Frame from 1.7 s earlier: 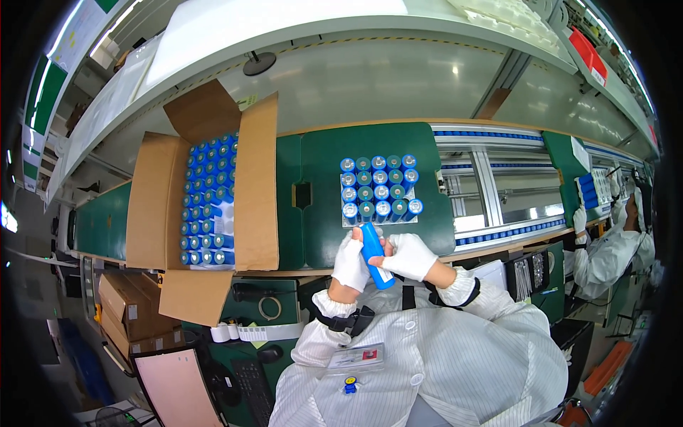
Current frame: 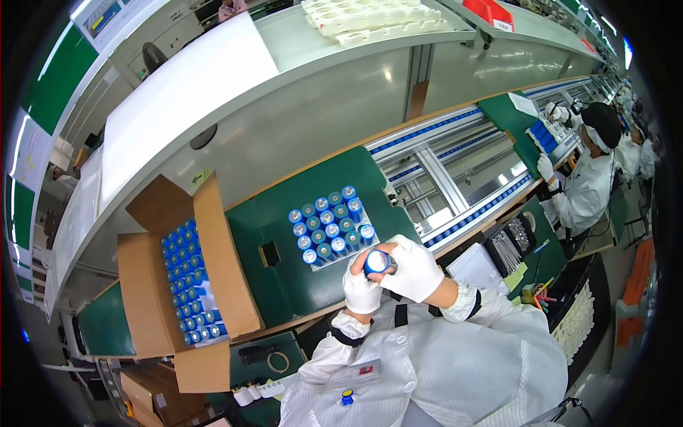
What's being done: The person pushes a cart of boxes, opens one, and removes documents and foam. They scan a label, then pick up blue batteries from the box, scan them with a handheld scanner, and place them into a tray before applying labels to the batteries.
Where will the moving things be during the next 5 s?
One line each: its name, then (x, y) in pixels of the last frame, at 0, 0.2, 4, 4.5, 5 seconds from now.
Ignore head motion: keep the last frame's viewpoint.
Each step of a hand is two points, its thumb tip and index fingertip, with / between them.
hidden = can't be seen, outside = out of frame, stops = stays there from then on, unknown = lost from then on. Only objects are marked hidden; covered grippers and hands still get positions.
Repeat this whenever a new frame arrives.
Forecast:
blue cylindrical battery: (376, 264) (388, 253) hidden hidden hidden
right hand: (374, 278)/(381, 250) (384, 264)/(393, 241) unknown

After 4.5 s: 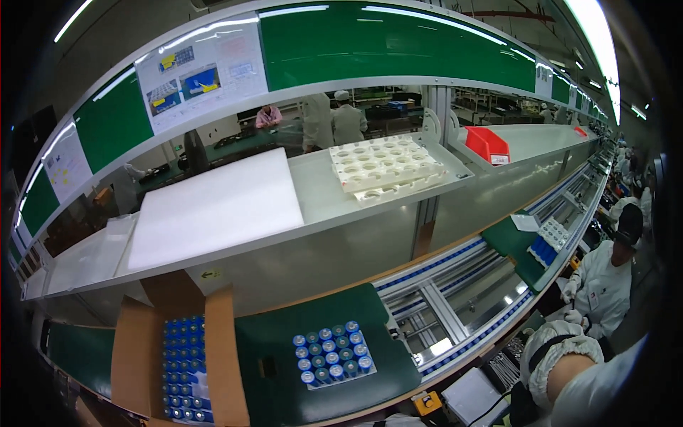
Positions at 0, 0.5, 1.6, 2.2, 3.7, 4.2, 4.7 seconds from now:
white printed paper sheet: (475, 397) (475, 397) (478, 393) (452, 371) (393, 346) stops

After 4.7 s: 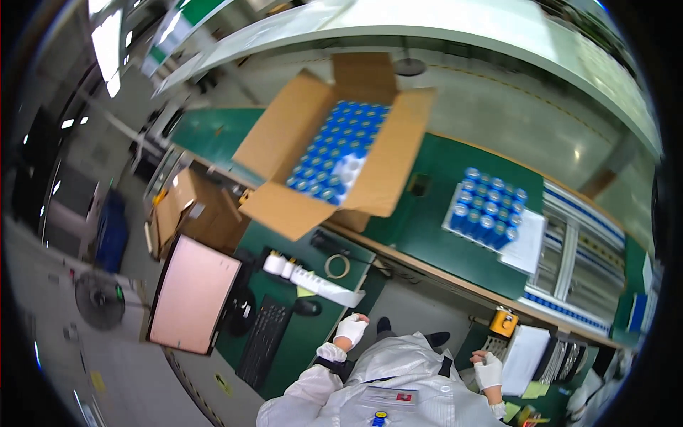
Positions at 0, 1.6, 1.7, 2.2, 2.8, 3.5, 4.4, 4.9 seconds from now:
light green paper note: (305, 290) (309, 292) (309, 290) (285, 318) (290, 309) (314, 307) (293, 305) (312, 312)
light green paper note: hidden hidden hidden hidden (307, 319) (325, 337) (295, 345) (295, 345)
left hand: (364, 323)/(366, 322) (315, 286)/(310, 288) (314, 292)/(315, 294) (296, 326)/(298, 302) (284, 312)/(303, 298) (313, 328)/(328, 318) (320, 333)/(304, 324) (325, 318)/(319, 311)
right hand: (474, 358)/(475, 355) (391, 346)/(393, 341) (388, 344)/(390, 339) (306, 345)/(297, 328) (318, 321)/(315, 315) (325, 294)/(331, 293) (321, 312)/(312, 311) (320, 307)/(318, 302)

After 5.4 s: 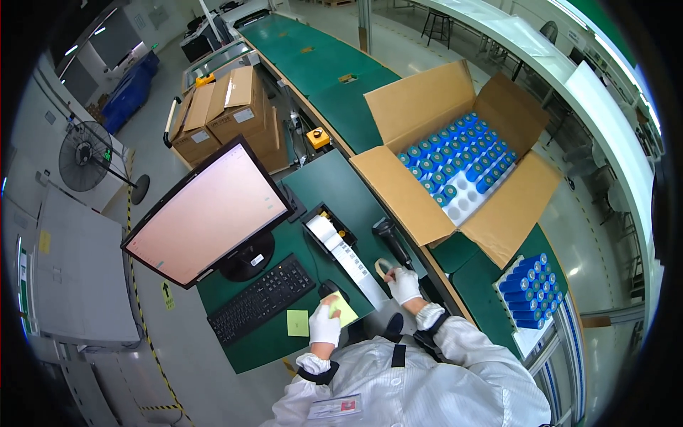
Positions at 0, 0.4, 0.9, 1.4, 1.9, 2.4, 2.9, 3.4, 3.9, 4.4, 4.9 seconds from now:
light green paper note: (341, 310) (380, 294) (402, 302) (405, 309) (406, 309) (406, 310) (405, 315) (409, 314) (366, 327) (318, 323) (462, 312)
roll of masking tape: (385, 270) (396, 304) (417, 303) (415, 310) (417, 311) (420, 310) (419, 315) (423, 305) (415, 283) (390, 263) (388, 263)
left hand: (335, 312)/(335, 296) (385, 306)/(381, 295) (394, 310)/(389, 306) (397, 313)/(389, 309) (389, 310)/(387, 285) (397, 315)/(377, 280) (399, 314)/(395, 305) (398, 310)/(390, 303) (368, 319)/(364, 310) (324, 316)/(327, 312) (429, 298)/(428, 288)
right hand: (387, 278)/(390, 276) (396, 307)/(401, 303) (406, 313)/(409, 307) (404, 314)/(408, 312) (407, 312)/(410, 310) (407, 311)/(413, 309) (414, 319)/(412, 312) (413, 312)/(412, 306) (411, 280)/(407, 279) (384, 274)/(380, 259) (448, 316)/(450, 316)

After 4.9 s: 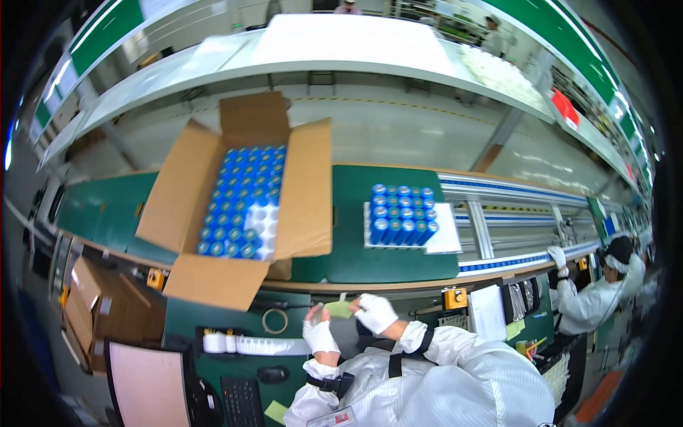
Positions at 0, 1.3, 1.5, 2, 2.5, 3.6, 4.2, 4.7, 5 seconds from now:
light green paper note: (338, 310) (421, 238) (415, 240) stops
open cardboard box of batteries: (243, 201) (243, 201) (243, 201) (243, 201) (243, 201) (262, 190) (259, 193) (263, 195) (250, 187)
left hand: (324, 312)/(316, 307) (380, 255)/(357, 237) (375, 256)/(355, 238) (365, 264)/(347, 243) (324, 262)/(325, 254) (258, 273)/(240, 262) (274, 276)/(260, 264) (283, 278)/(273, 269) (245, 262)/(243, 258)
right hand: (350, 309)/(353, 306) (396, 260)/(404, 265) (407, 269)/(412, 275) (451, 304)/(455, 308) (440, 307)/(442, 313) (302, 248)/(328, 224) (325, 221)/(338, 196) (342, 194)/(342, 178) (334, 209)/(349, 190)

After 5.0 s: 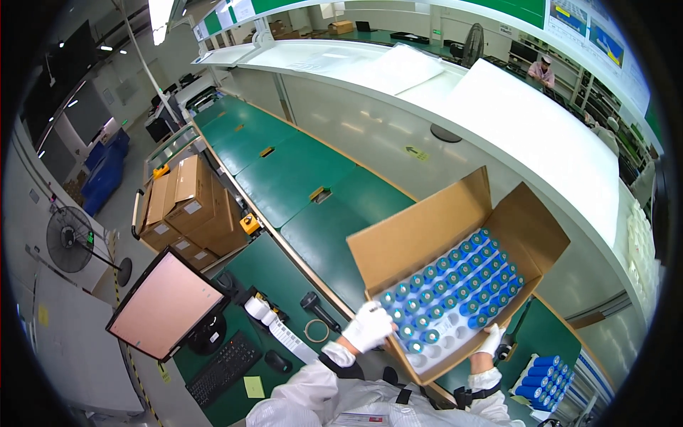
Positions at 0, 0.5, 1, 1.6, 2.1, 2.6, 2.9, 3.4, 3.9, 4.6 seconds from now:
open cardboard box of batteries: (454, 290) (417, 259) (377, 227) (450, 279) stops
white plastic tray with round holes: hidden hidden hidden hidden hidden hidden hidden outside (493, 407) (511, 393)
left hand: (388, 334)/(389, 330) (398, 333)/(397, 330) (328, 285)/(324, 270) (399, 344)/(395, 329) (437, 342)/(418, 320) (412, 311)/(397, 292) (412, 325)/(391, 309) outside/(495, 424) (465, 393)/(467, 386) (483, 390)/(490, 375)
right hand: (487, 328)/(506, 313) (472, 271)/(479, 245) (409, 259)/(438, 244) outside unknown

